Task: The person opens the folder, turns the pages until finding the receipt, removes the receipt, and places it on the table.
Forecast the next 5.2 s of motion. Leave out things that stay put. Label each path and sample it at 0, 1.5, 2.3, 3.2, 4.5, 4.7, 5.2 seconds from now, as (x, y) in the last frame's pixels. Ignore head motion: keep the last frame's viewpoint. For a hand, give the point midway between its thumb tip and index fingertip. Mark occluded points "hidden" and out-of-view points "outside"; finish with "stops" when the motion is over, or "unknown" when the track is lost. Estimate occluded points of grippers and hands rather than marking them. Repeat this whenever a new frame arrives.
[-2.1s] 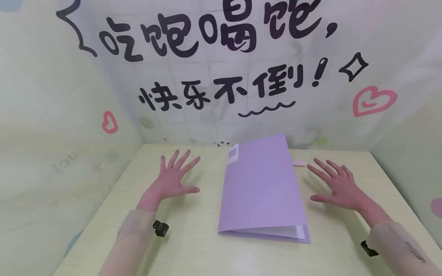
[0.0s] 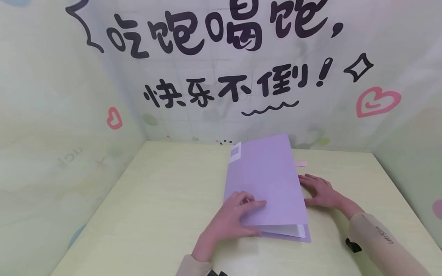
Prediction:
purple folder: (265, 187) (233, 189) (229, 189) stops
left hand: (257, 217) (200, 196) (153, 190) (139, 208) (144, 215) (144, 215) (150, 207)

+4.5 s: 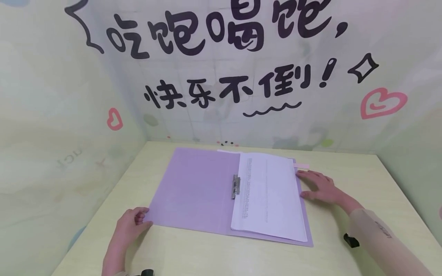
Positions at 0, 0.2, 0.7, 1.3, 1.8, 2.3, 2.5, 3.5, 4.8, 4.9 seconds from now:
white printed sheet: (269, 195) (269, 195) (269, 195) (269, 195) (269, 195) (268, 195) (268, 196) (269, 193) (246, 182) (239, 181)
left hand: (144, 217) (144, 217) (150, 208) (157, 209) (160, 210) stops
right hand: (293, 184) (293, 184) (293, 185) (287, 177) (284, 167) (284, 169) (283, 169) (284, 161) (236, 132) (228, 133)

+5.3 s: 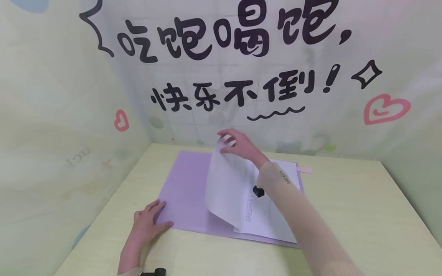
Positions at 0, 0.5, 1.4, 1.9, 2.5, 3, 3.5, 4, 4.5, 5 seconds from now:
white printed sheet: (224, 186) (214, 186) (215, 192) (215, 192) (215, 192) (214, 191) (218, 191) stops
left hand: (163, 213) (164, 212) (164, 212) (164, 213) (165, 211) (185, 212) (187, 217) stops
right hand: (213, 143) (205, 154) (202, 168) (202, 170) (205, 174) (205, 173) (205, 173) (210, 169) (247, 155) (285, 160)

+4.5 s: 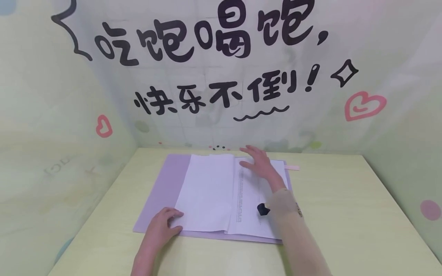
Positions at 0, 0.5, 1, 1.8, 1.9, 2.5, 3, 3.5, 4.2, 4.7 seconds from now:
white printed sheet: (260, 199) (260, 199) (260, 199) (262, 200) (262, 200) (262, 199) (262, 198) (261, 195) (256, 187) (239, 186)
right hand: (234, 156) (272, 159) (275, 165) (275, 168) (275, 168) (275, 168) (275, 165) (275, 158) (264, 141) (238, 132)

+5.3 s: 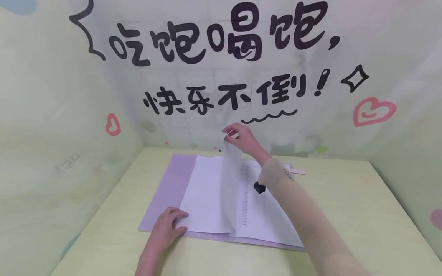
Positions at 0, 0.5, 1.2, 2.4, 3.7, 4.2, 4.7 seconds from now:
white printed sheet: (231, 186) (214, 190) (209, 195) stops
left hand: (181, 223) (179, 214) (174, 213) (180, 219) (186, 221) stops
right hand: (218, 135) (201, 147) (195, 167) (200, 175) (220, 154) (247, 145) (267, 152)

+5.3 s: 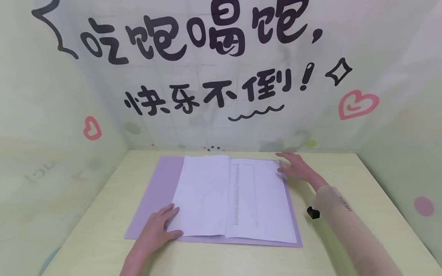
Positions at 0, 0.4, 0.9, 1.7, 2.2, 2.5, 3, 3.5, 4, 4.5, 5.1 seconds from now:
white printed sheet: (260, 200) (260, 200) (260, 200) (261, 198) (260, 196) (260, 194) (258, 189) (250, 186) (240, 186) (226, 186) (210, 190)
right hand: (270, 161) (272, 166) (272, 169) (270, 165) (271, 161) (270, 162) (264, 146) (250, 138) (231, 135) (215, 136) (196, 145)

